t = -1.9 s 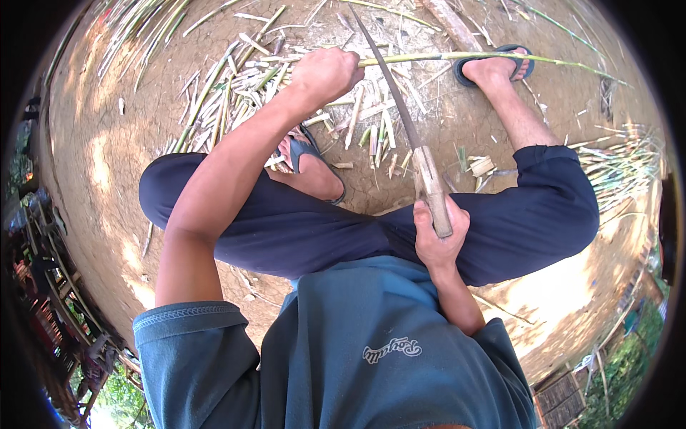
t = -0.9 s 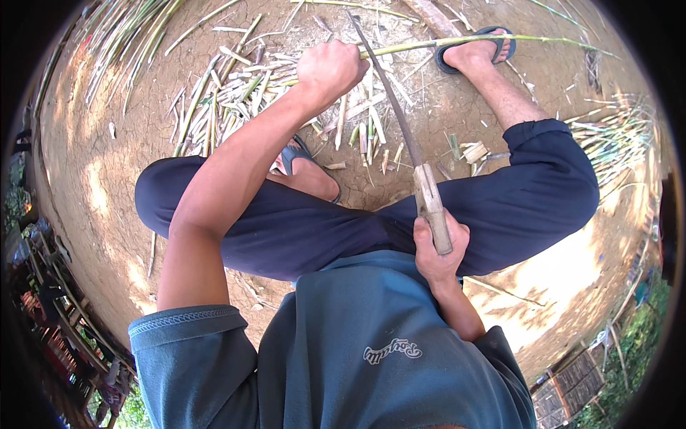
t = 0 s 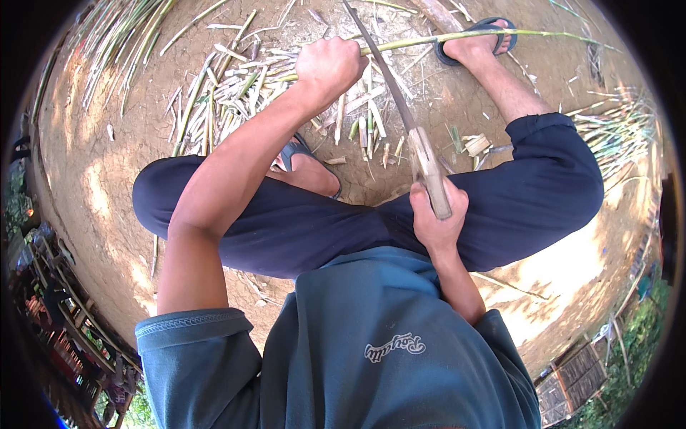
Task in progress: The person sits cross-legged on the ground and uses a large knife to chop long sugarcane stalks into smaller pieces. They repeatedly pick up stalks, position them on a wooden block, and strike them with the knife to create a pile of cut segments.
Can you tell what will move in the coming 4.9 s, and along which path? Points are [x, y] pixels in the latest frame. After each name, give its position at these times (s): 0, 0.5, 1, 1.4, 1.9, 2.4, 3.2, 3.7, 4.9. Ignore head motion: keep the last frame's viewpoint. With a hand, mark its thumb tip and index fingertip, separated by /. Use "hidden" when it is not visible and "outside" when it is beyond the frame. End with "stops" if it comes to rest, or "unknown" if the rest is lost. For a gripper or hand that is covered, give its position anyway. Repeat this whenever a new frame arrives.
hand saw with wooden handle: [407, 120] [408, 124] [402, 113] [404, 128] [404, 84] [428, 133] [396, 127] stops
long yellow-green stalk: [463, 34] [463, 33] [464, 35] [463, 33] [466, 31] outside [444, 1] outside [614, 212]
short cut stalk piece: hidden hidden hidden hidden hidden hidden hidden outside [313, 77]
left hand: [367, 61]/[344, 63] [363, 60]/[343, 62] [361, 59]/[340, 61] [359, 60]/[339, 61] [363, 54]/[343, 53] [290, 5]/[269, 11] [314, 33]/[296, 33] outside/[321, 19] [295, 80]/[285, 81]
right hand: [418, 188]/[421, 194] [418, 189]/[420, 191] [414, 178]/[417, 178] [416, 182]/[422, 187] [421, 135]/[422, 143] [419, 188]/[427, 188] [362, 24]/[425, 7] outside [586, 206]/[587, 202]

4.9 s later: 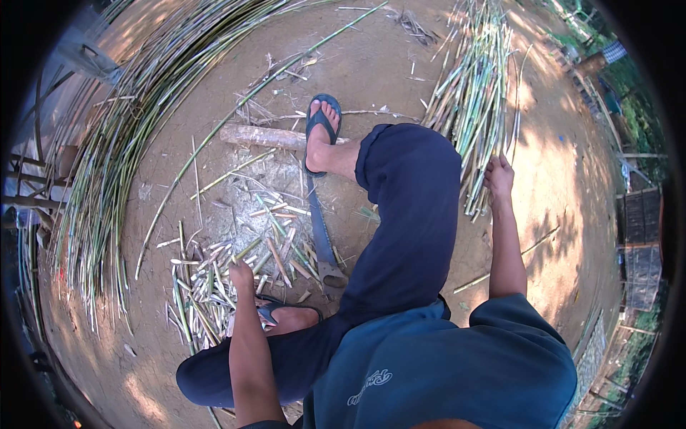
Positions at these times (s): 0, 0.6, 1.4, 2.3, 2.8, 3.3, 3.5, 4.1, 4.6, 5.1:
hand saw with wooden handle: [323, 238] [323, 238] [323, 238] [332, 243] [324, 249] [306, 263] [288, 266] [285, 264] [277, 255] [294, 256]
long thin green stalk: [241, 104] [241, 104] [222, 132] [267, 154] [284, 160] [279, 155] [274, 166] [263, 176] [257, 182] [250, 188]
short cut stalk piece: [247, 251] [166, 238] [184, 261] stops
left hand: [239, 257]/[234, 260] [179, 241]/[171, 239] [181, 198]/[176, 198] [232, 245]/[226, 243] [253, 254]/[246, 252] [251, 244]/[246, 246] [252, 246]/[246, 248] [243, 249]/[239, 255] [241, 255]/[240, 256] [242, 257]/[241, 261]
right hand: [492, 156]/[493, 150] [504, 140]/[506, 142] [372, 144]/[372, 136] [339, 289]/[339, 285] [316, 277]/[331, 272] [322, 301]/[327, 296] [307, 296]/[320, 290] [311, 287]/[318, 286] [301, 273]/[305, 273] [320, 273]/[317, 272]

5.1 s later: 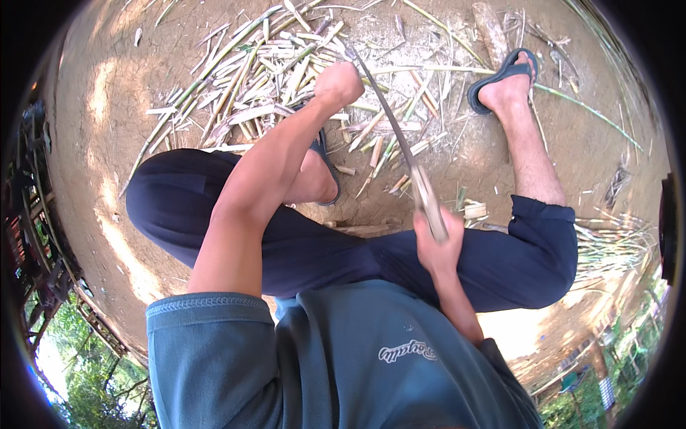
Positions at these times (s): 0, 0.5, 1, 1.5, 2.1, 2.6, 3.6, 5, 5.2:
hand saw with wooden handle: [408, 156] [415, 153] [386, 95] [399, 134] [404, 147] [416, 129] [386, 135] [387, 133] [381, 114]
long thin green stalk: [461, 69] [458, 67] [460, 69] [462, 68] [472, 71] [496, 75] [477, 67] [473, 67] [470, 65]
left hand: [356, 81]/[348, 80] [354, 90]/[349, 86] [358, 89]/[355, 87] [354, 88]/[348, 84] [351, 68]/[347, 68] [351, 66]/[352, 57] [359, 89]/[351, 84] [363, 93]/[351, 89] [369, 84]/[354, 82]
right hand: [418, 210]/[416, 205] [425, 205]/[424, 199] [405, 138]/[406, 145] [411, 182]/[411, 182] [411, 199]/[413, 200] [414, 178]/[416, 183] [387, 183]/[389, 186] [388, 179]/[391, 183] [385, 158]/[388, 161]

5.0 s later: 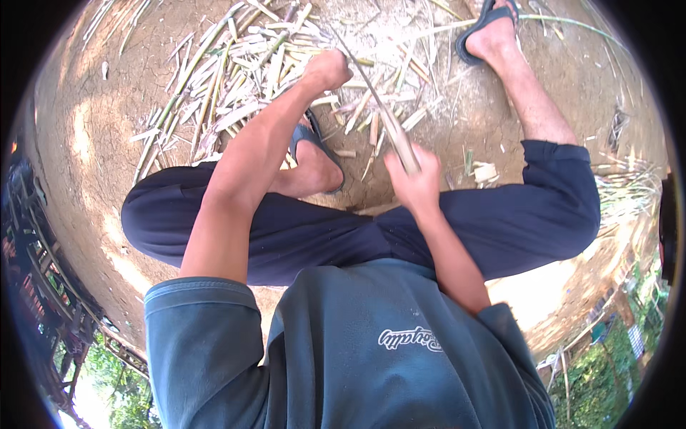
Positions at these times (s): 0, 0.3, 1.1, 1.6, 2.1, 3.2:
hand saw with wooden handle: [382, 107] [370, 89] [444, 135] [359, 45] stops
long thin green stalk: [459, 24] [456, 22] outside [620, 97] [607, 239] hidden
left hand: [346, 72]/[333, 70] [351, 62]/[335, 62] outside [516, 79]/[484, 60] [540, 274]/[538, 262] unknown
right hand: [392, 156]/[397, 159] [385, 135]/[389, 137] [425, 185]/[432, 184] [560, 76]/[536, 55] [599, 270]/[605, 252] [619, 119]/[618, 94]

